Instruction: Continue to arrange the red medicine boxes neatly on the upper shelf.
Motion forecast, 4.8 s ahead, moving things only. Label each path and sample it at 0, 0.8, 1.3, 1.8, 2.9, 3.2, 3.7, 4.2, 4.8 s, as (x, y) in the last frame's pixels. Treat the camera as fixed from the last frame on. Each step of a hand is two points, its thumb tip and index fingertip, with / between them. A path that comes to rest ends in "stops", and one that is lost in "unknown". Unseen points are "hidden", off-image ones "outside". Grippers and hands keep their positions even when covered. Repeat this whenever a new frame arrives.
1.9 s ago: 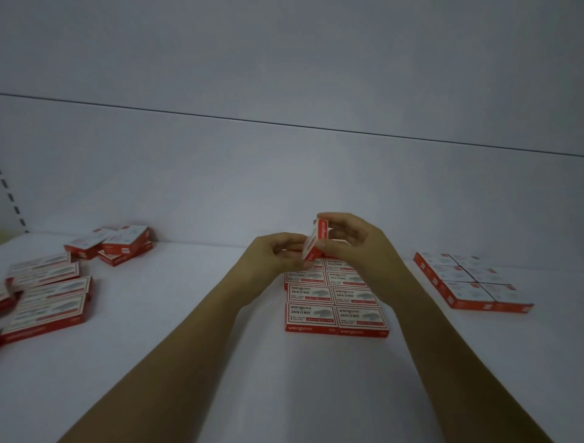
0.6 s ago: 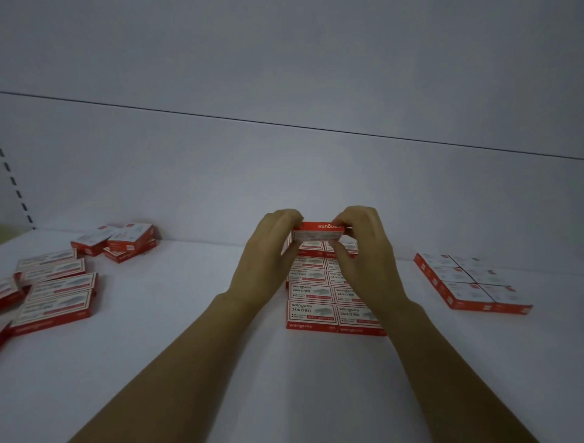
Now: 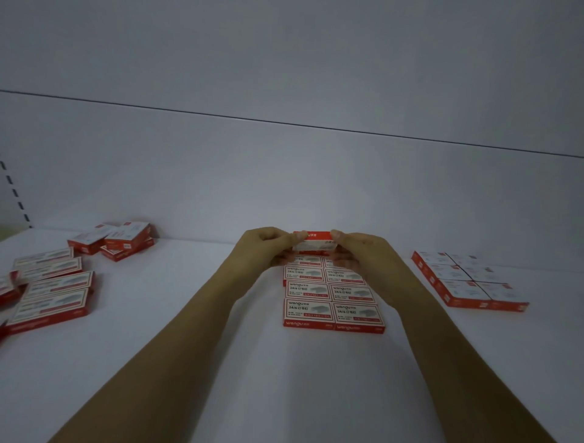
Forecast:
red and white medicine box: (315, 240) (311, 252) (303, 258) stops
red and white medicine box: (48, 310) (48, 310) (48, 310) (48, 310) (29, 325) (146, 271) (299, 243) (325, 231) (324, 249)
left hand: (303, 234)/(299, 245) (302, 267)/(296, 245) (297, 261)/(298, 251) (293, 257)/(276, 258) outside (63, 272)/(47, 260) (288, 244)/(283, 237) (316, 236)/(310, 210) (317, 236)/(314, 262)
right hand: (331, 232)/(324, 244) (324, 265)/(324, 239) (322, 257)/(317, 247) (314, 257)/(317, 251) (55, 327)/(72, 304) (156, 277)/(162, 254) (296, 252)/(298, 232) (335, 248)/(334, 219) (340, 229)/(329, 245)

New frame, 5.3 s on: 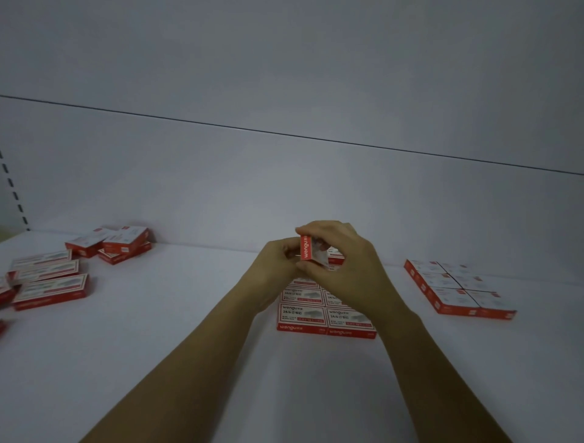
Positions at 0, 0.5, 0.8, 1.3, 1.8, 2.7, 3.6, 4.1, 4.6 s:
red and white medicine box: (312, 249) (325, 251) (327, 247) (321, 231) (325, 255) (343, 269) (335, 269) (330, 268) (330, 268)
red and white medicine box: (51, 291) (51, 291) (51, 291) (51, 291) (51, 291) (51, 291) (51, 291) (61, 288) (134, 280)
left hand: (315, 265)/(328, 254) (324, 258)/(317, 229) (320, 256)/(314, 227) (304, 240)/(301, 215) (316, 236)/(307, 257) (289, 262)/(283, 256) (219, 251)/(207, 243) (28, 300)/(27, 292) (123, 286)/(112, 267)
right hand: (298, 261)/(296, 227) (332, 274)/(330, 247) (332, 265)/(336, 240) (330, 239)/(339, 222) (337, 245)/(328, 266) (348, 273)/(347, 257) (287, 260)/(288, 244) (163, 280)/(162, 264) (195, 269)/(194, 256)

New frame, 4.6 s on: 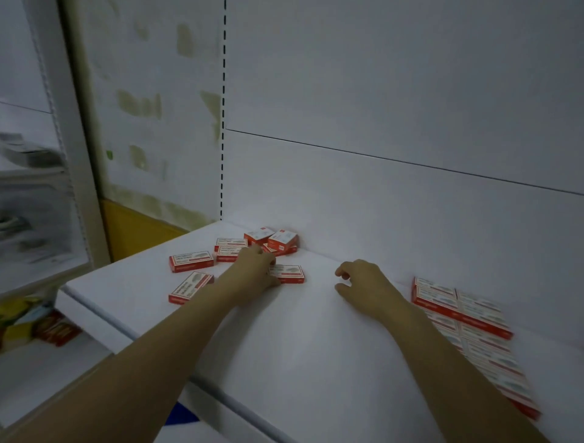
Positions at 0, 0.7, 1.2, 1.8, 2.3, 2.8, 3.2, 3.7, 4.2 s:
red and white medicine box: (287, 274) (442, 290) (461, 285) (462, 295) (451, 285) (461, 288) (470, 284) (466, 270) (464, 299)
left hand: (282, 276)/(275, 259) (426, 290)/(430, 270) (443, 287)/(438, 263) (449, 275)/(444, 295) (444, 306)/(450, 284) (452, 299)/(447, 269) (461, 296)/(461, 268) (452, 276)/(443, 254) (453, 284)/(443, 282)
right hand: (337, 279)/(336, 266) (451, 303)/(454, 280) (474, 299)/(470, 280) (482, 284)/(467, 309) (442, 291)/(447, 264) (467, 305)/(473, 282) (471, 298)/(484, 279) (478, 284)/(491, 267) (474, 305)/(480, 299)

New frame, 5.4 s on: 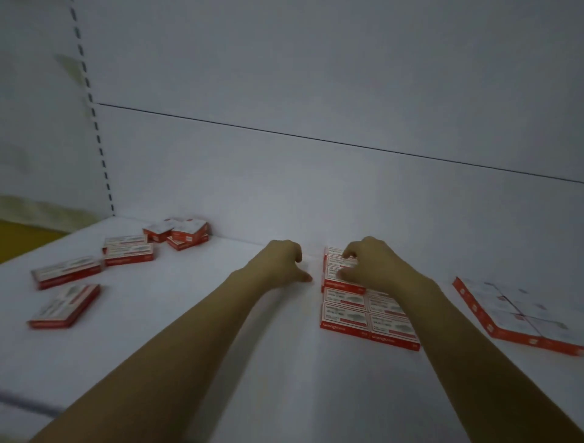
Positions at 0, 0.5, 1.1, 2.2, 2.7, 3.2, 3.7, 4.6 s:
red and white medicine box: (129, 254) (129, 254) (124, 256) (344, 244) (350, 246) (348, 242) (345, 237) (355, 234)
left hand: (314, 274)/(301, 256) (82, 268)/(70, 256) (37, 268)/(21, 260) (334, 246)/(334, 230) (339, 227)/(331, 255) (344, 265)/(347, 249) (339, 254)/(337, 233) (340, 240)/(335, 224)
right hand: (336, 270)/(341, 253) (166, 264)/(162, 242) (134, 258)/(134, 244) (351, 254)/(352, 229) (364, 236)/(352, 252) (340, 243)/(350, 215) (354, 245)/(360, 215) (363, 238)/(373, 224)

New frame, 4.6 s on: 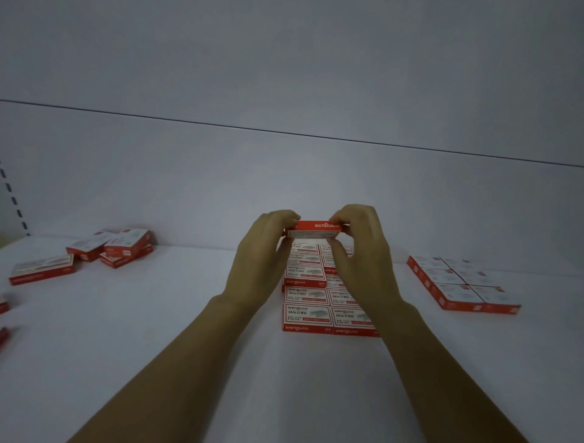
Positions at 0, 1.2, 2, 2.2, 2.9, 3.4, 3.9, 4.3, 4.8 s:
red and white medicine box: (314, 229) (344, 270) (346, 278) stops
red and white medicine box: outside outside outside outside (4, 343) (42, 299) (258, 240) (328, 240) (330, 234)
left hand: (299, 237)/(293, 220) (317, 278)/(313, 258) (297, 279)/(294, 281) (281, 270)/(270, 274) (6, 321)/outside (29, 318)/(9, 289) (259, 248)/(252, 231) (321, 246)/(321, 217) (324, 218)/(315, 234)
right hand: (322, 232)/(331, 218) (359, 283)/(353, 262) (352, 281)/(351, 268) (331, 262)/(336, 251) (66, 299)/(68, 276) (80, 288)/(76, 269) (270, 252)/(264, 218) (338, 248)/(338, 227) (344, 219)/(334, 243)

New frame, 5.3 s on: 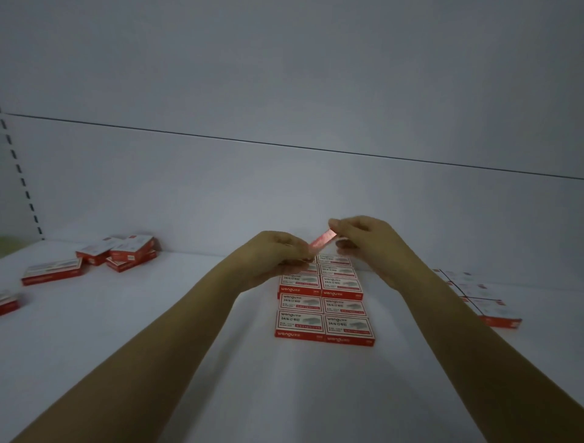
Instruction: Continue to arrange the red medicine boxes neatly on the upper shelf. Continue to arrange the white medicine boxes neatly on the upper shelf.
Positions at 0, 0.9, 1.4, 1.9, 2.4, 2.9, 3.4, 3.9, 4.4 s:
red and white medicine box: (322, 241) (325, 247) (316, 232) (317, 259) (305, 298) stops
white medicine box with red sides: (132, 247) (132, 247) (132, 247) (132, 247) (132, 247) (132, 247) (132, 247) (131, 241) (206, 238)
left hand: (315, 252)/(312, 254) (331, 263)/(333, 231) (300, 238)/(296, 217) (303, 266)/(301, 235) (296, 305)/(288, 287) (281, 297)/(272, 281) (121, 270)/(111, 261) (39, 267)/(30, 268) (146, 260)/(143, 254)
right hand: (329, 220)/(330, 227) (319, 276)/(321, 248) (329, 237)/(336, 222) (328, 273)/(329, 241) (313, 311)/(312, 287) (304, 281)/(300, 276) (158, 257)/(176, 249) (110, 247)/(133, 248) (206, 250)/(219, 239)

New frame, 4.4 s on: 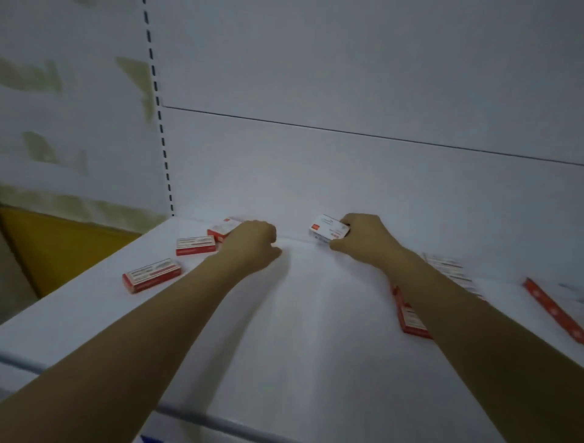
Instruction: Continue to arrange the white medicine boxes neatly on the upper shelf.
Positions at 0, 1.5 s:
white medicine box with red sides: (328, 229) outside
left hand: (281, 246)/(273, 239) outside
right hand: (331, 242)/(339, 231) outside

